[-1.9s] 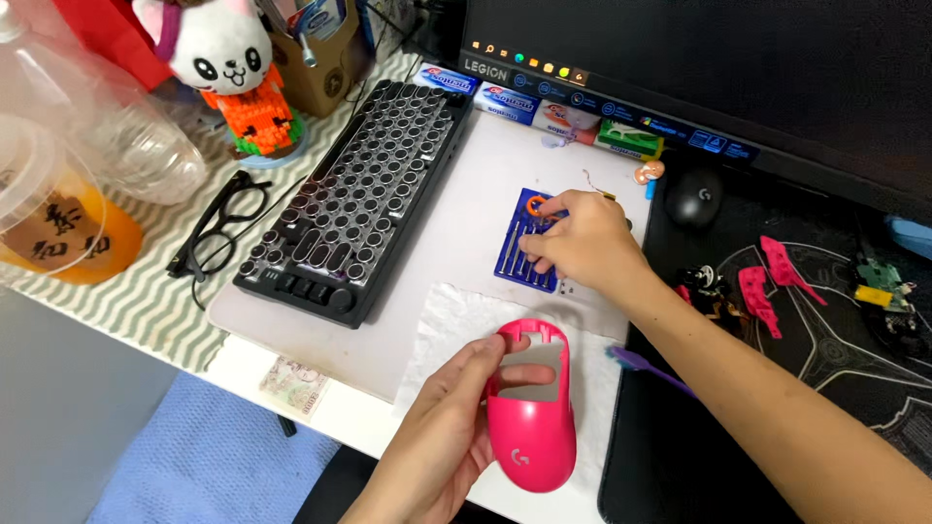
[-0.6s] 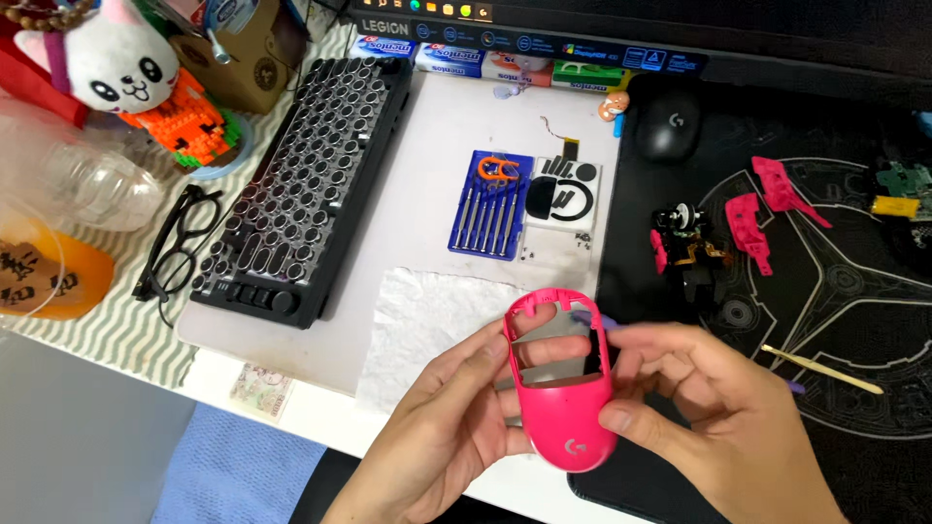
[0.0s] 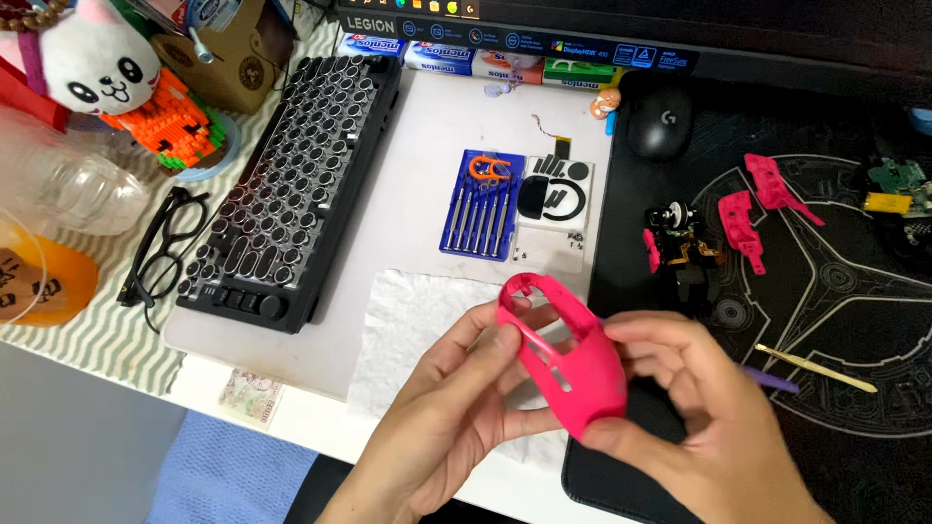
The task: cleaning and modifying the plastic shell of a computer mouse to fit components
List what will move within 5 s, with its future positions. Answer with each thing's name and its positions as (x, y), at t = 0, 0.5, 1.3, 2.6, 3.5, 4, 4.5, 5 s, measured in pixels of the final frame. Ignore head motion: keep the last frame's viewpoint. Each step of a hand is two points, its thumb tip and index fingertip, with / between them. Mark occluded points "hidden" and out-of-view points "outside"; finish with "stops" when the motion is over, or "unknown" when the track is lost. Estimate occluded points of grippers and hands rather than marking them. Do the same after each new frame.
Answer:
pink mouse shell: (565, 357) (563, 374) (589, 353) (426, 310) (457, 321) (463, 320) (460, 304) (465, 308)
small silver precision screwdriver: (472, 218) (472, 218) (472, 218) hidden (522, 286) (515, 325) (506, 367) (528, 365)
left hand: (508, 331)/(530, 318) (512, 343)/(512, 316) (567, 402)/(558, 390) (412, 346)/(420, 324) (438, 372)/(454, 328) (458, 382)/(461, 330) (457, 367)/(458, 344) (464, 365)/(467, 339)
right hand: (592, 429)/(615, 344) (598, 414)/(583, 342) (582, 440)/(628, 354) (479, 205)/(491, 212) (499, 313)/(506, 291) (495, 345)/(485, 334) (478, 362)/(485, 354) (489, 364)/(489, 364)

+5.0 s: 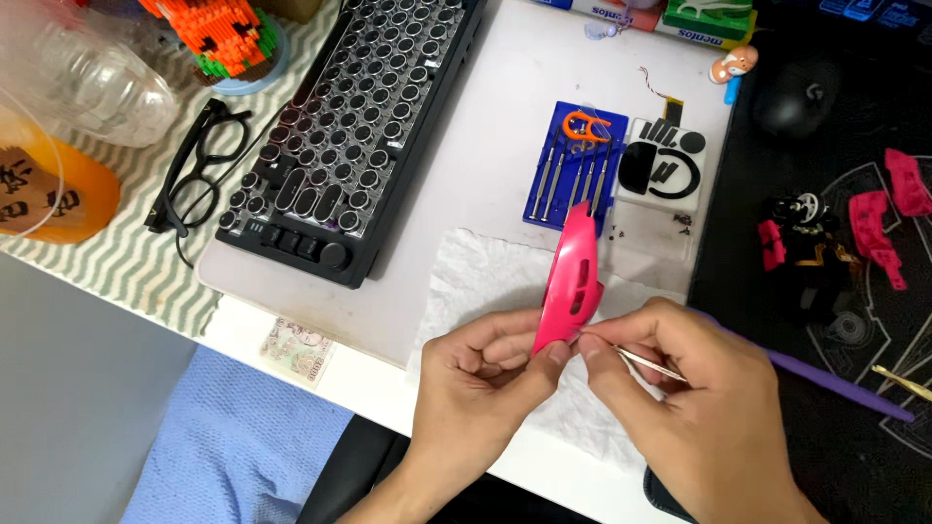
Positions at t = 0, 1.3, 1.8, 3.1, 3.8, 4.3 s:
pink mouse shell: (572, 284) (584, 289) (586, 288) stops
small silver precision screwdriver: (633, 357) (624, 363) (621, 365) (613, 364) stops

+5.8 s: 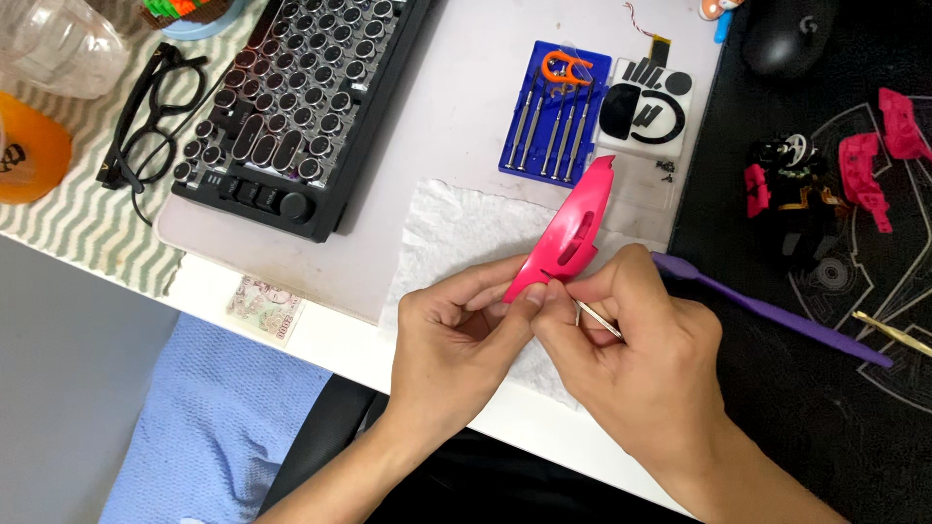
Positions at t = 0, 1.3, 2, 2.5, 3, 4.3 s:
pink mouse shell: (569, 233) (570, 235) (570, 233) (569, 231) (556, 225) (522, 227)
left hand: (545, 294)/(553, 257) (547, 298)/(553, 257) (548, 297)/(553, 256) (548, 296)/(552, 258) (547, 295)/(547, 259) (537, 305)/(516, 249)
right hand: (554, 288)/(591, 306) (556, 286)/(576, 310) stops

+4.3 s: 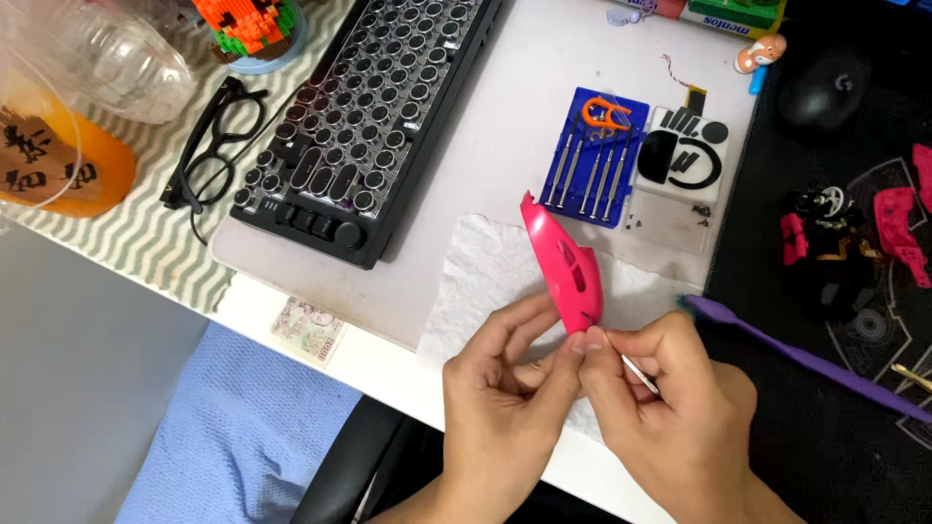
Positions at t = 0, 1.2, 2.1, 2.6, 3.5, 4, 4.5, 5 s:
pink mouse shell: (566, 268) (563, 272) (571, 287) (571, 310) (561, 268) (579, 278) (584, 277) (592, 276)
small silver precision screwdriver: (628, 362) (627, 367) (653, 322) (653, 346) (654, 363) (650, 363) (650, 354) (655, 352)
left hand: (581, 345)/(558, 287) (589, 350)/(565, 309) (601, 355)/(567, 317) (577, 337)/(582, 329) (594, 339)/(582, 318) (588, 334)/(584, 318) (598, 354)/(589, 326) (603, 358)/(600, 323)
right hand: (588, 344)/(612, 356) (593, 348)/(617, 364) (631, 305)/(655, 323) (619, 326)/(642, 343) (621, 342)/(647, 365) (616, 339)/(630, 348) (604, 340)/(622, 351) (600, 345)/(630, 357)

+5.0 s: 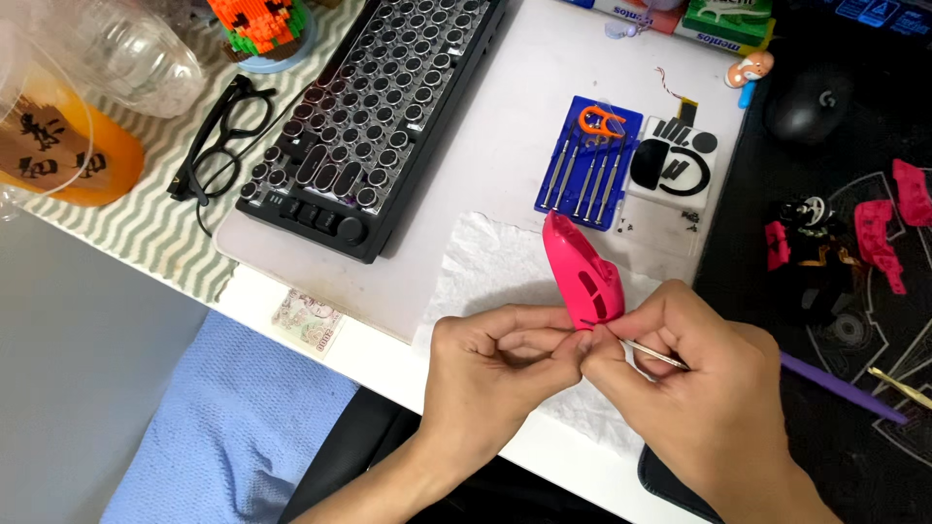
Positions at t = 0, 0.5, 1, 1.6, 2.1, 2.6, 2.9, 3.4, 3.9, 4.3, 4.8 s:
pink mouse shell: (582, 274) (596, 279) (611, 266) stops
small silver precision screwdriver: (641, 348) (684, 325) (669, 323) (657, 332) (658, 335) (665, 344) stops
left hand: (591, 352)/(589, 319) (592, 330)/(582, 206) (625, 340)/(622, 213) (612, 349)/(631, 217) (604, 355)/(631, 214) (628, 346)/(601, 269) (630, 342)/(607, 305) (622, 344)/(596, 307) stops
right hand: (589, 340)/(616, 352) (640, 308)/(661, 322) (624, 317)/(648, 335) (631, 316)/(648, 336) (633, 311)/(655, 346) (636, 322)/(655, 347) (642, 315)/(661, 345) (633, 321)/(658, 353) (638, 320)/(663, 360) (639, 318)/(676, 371) (638, 317)/(687, 371)

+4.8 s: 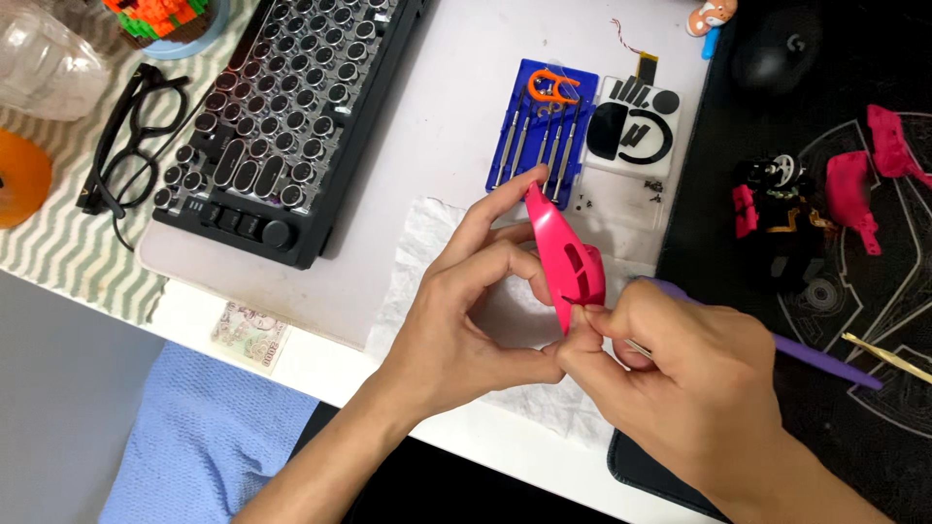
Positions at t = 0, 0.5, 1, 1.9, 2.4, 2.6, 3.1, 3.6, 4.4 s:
small silver precision screwdriver: (622, 338) (641, 307) (674, 259) (625, 267) (625, 269) (627, 267) (626, 276) stops
left hand: (576, 344)/(541, 312) (577, 345)/(543, 313) (586, 352)/(547, 310) (587, 352)/(567, 287) (588, 353)/(563, 298) (589, 351)/(561, 295) (588, 353)/(566, 292) stops
right hand: (596, 308)/(647, 366) (580, 312)/(579, 310) (671, 269)/(634, 228) (610, 259)/(632, 261) (612, 258)/(635, 267) (620, 259)/(643, 263) (617, 263)/(635, 271) (613, 265)/(635, 272) (610, 267)/(630, 272)

